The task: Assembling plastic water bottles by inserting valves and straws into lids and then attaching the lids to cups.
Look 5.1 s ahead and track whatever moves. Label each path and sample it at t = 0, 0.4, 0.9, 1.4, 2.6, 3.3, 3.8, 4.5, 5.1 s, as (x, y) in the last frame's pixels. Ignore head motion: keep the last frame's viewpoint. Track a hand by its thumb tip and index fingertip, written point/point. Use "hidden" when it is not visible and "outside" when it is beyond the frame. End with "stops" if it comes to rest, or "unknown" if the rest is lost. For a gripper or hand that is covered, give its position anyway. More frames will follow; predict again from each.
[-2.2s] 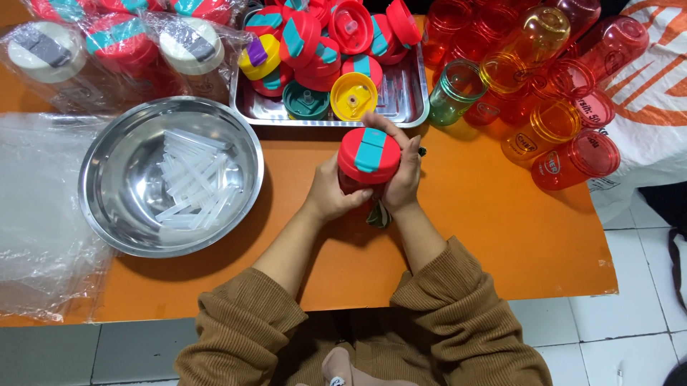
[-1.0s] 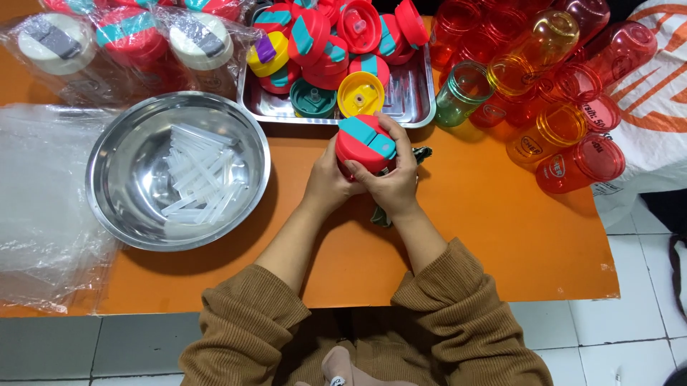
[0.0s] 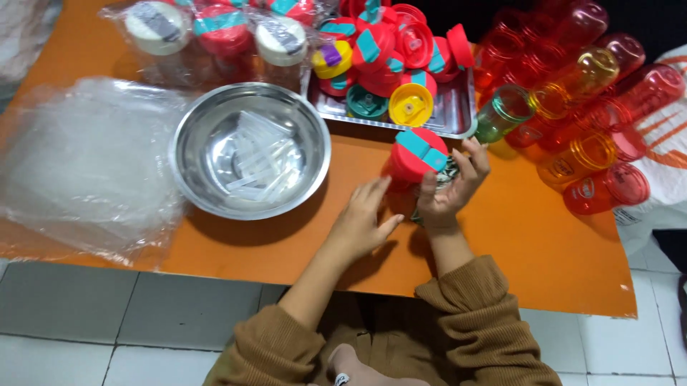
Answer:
clear plastic bag: hidden hidden (68, 169) (73, 170) (356, 95) (374, 103) (405, 160) (439, 127) (424, 122)
left hand: (400, 221)/(390, 178) (222, 206)/(217, 197) (130, 223)/(71, 209) (83, 222)/(26, 228) (205, 200)/(187, 185) (351, 157)/(354, 131) (362, 185)/(370, 165) (354, 102)/(343, 104) (318, 88)/(320, 101)
right hand: (424, 175)/(452, 153) (298, 219)/(298, 204) (140, 214)/(106, 190) (150, 210)/(140, 194) (356, 180)/(355, 160) (401, 219)/(408, 188) (467, 151)/(487, 101) (551, 130)/(543, 135) (520, 133)/(518, 145)

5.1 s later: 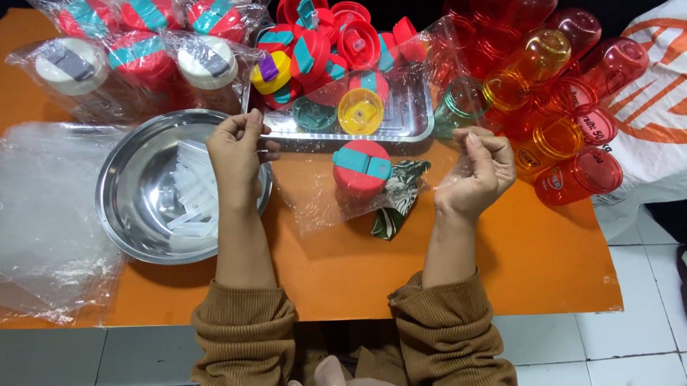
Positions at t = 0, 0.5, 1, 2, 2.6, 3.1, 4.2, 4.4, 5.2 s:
red bottle with red and teal lid: (361, 175) (361, 175) (361, 175) (361, 175) (361, 175) (374, 177) (385, 173) (390, 174) (463, 133)
clear plastic bag: (370, 134) (418, 115) (397, 117) (338, 153) (296, 102) (302, 101) (338, 128) (340, 128) (359, 154)
left hand: (254, 110)/(261, 123) (357, 152)/(345, 119) (338, 146)/(332, 137) (359, 158)/(355, 142) (292, 124)/(286, 113) (284, 130)/(303, 117) (315, 139)/(331, 129) (314, 138)/(330, 130) (334, 154)/(350, 139)
right hand: (473, 135)/(473, 147) (485, 149)/(485, 149) (482, 151)/(477, 145) (419, 169)/(406, 151) (382, 156)/(363, 153) (371, 189)/(360, 162) (406, 160)/(379, 156) (377, 181)/(390, 165) (488, 163)/(532, 131)

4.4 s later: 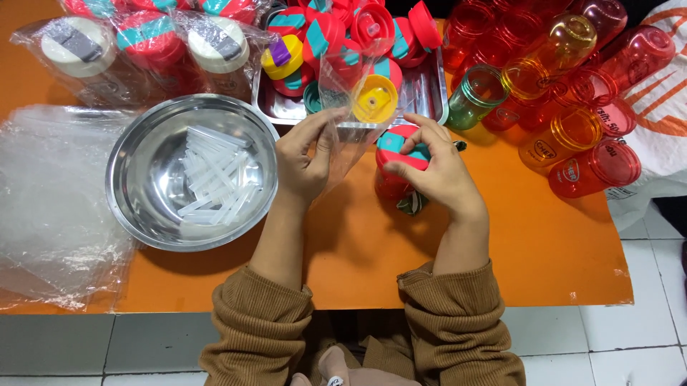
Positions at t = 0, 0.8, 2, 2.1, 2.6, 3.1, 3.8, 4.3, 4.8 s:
red bottle with red and teal lid: (401, 162) (484, 120) (404, 130) (406, 129) (409, 124) (403, 127) (401, 129) (400, 127) (406, 132)
clear plastic bag: (354, 113) (372, 141) (359, 141) (363, 142) (383, 133) (375, 137) (375, 135) (371, 138) (371, 148)
left hand: (328, 123)/(344, 114) (346, 140)/(364, 124) (394, 198)/(376, 108) (401, 190)/(382, 109) (365, 138)/(354, 114) (401, 158)/(370, 102) (372, 140)/(362, 107) (392, 150)/(390, 138) (431, 197)/(384, 123)
right hand: (388, 169)/(402, 153) (510, 150)/(556, 117) (413, 149)/(451, 91) (422, 143)/(466, 86) (432, 130)/(470, 87) (415, 134)/(457, 89) (416, 131)/(456, 89) (403, 132)/(444, 91) (402, 136)/(448, 91)

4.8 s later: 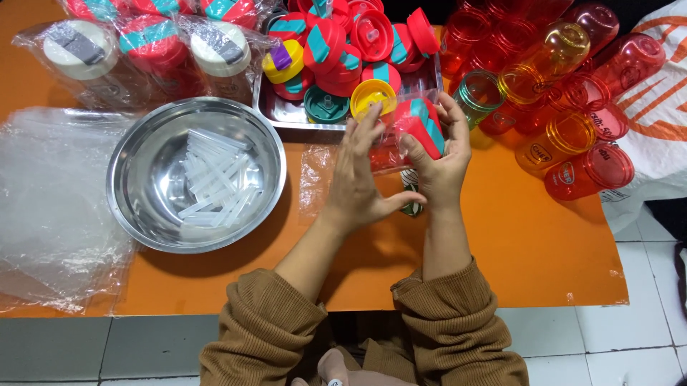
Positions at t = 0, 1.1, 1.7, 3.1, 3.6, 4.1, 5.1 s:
red bottle with red and teal lid: (405, 134) (385, 145) (382, 154) (343, 155) (356, 162) (360, 169) (360, 169)
clear plastic bag: (370, 150) (376, 158) (376, 158) (330, 148) (356, 159) (350, 171) (357, 146)
left hand: (430, 198)/(384, 126) (401, 188)/(358, 101) (386, 181)/(359, 102) (344, 161)/(306, 154) (322, 201)/(361, 138) (300, 118)/(316, 108) (322, 115)/(317, 120)
right hand: (401, 138)/(446, 94) (425, 156)/(416, 101) (437, 153)/(408, 109) (372, 146)/(375, 118) (408, 192)/(375, 129) (393, 165)/(382, 174) (462, 141)/(418, 106)

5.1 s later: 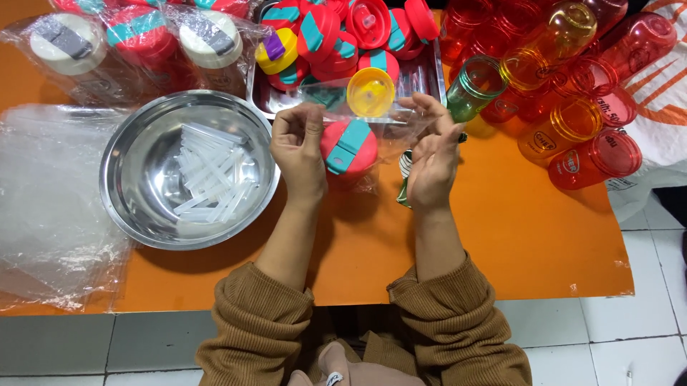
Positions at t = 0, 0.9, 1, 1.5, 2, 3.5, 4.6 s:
clear plastic bag: (354, 137) (360, 138) (359, 142) (360, 143) (360, 146) (361, 157) (363, 159)
left hand: (318, 106)/(312, 112) (317, 107)/(319, 93) (327, 109)/(323, 104) (316, 107)/(321, 107) (312, 121)/(331, 105) (332, 114)/(331, 146) (327, 130)/(324, 151)
right hand: (463, 130)/(417, 94) (427, 119)/(411, 95) (441, 119)/(426, 99) (460, 105)/(434, 93) (428, 157)/(405, 102) (385, 134)/(389, 149) (395, 139)/(398, 169)

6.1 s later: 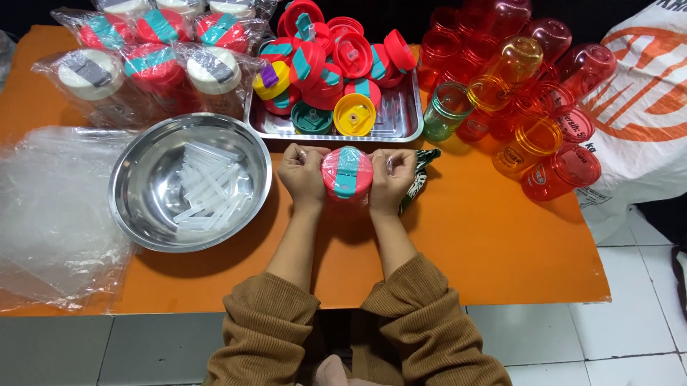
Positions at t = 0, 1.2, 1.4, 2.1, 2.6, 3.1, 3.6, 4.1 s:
red bottle with red and teal lid: (347, 179) (337, 166) (337, 166) (340, 160) (366, 157) (357, 173) (325, 134) (337, 137)
clear plastic bag: (347, 176) (337, 166) (337, 166) (340, 159) (361, 159) (357, 170) (325, 134) (336, 137)
left hand: (318, 155)/(315, 167) (303, 155)/(332, 143) (304, 154)/(334, 142) (298, 149)/(332, 136) (302, 142)/(289, 119) (371, 196)/(361, 131) (298, 124)/(300, 119) (321, 145)/(307, 131)
right hand: (378, 151)/(386, 165) (358, 164)/(360, 144) (358, 165)/(360, 145) (321, 174)/(351, 145) (348, 162)/(377, 135) (337, 197)/(355, 146) (389, 157)/(406, 123) (355, 168)/(351, 164)

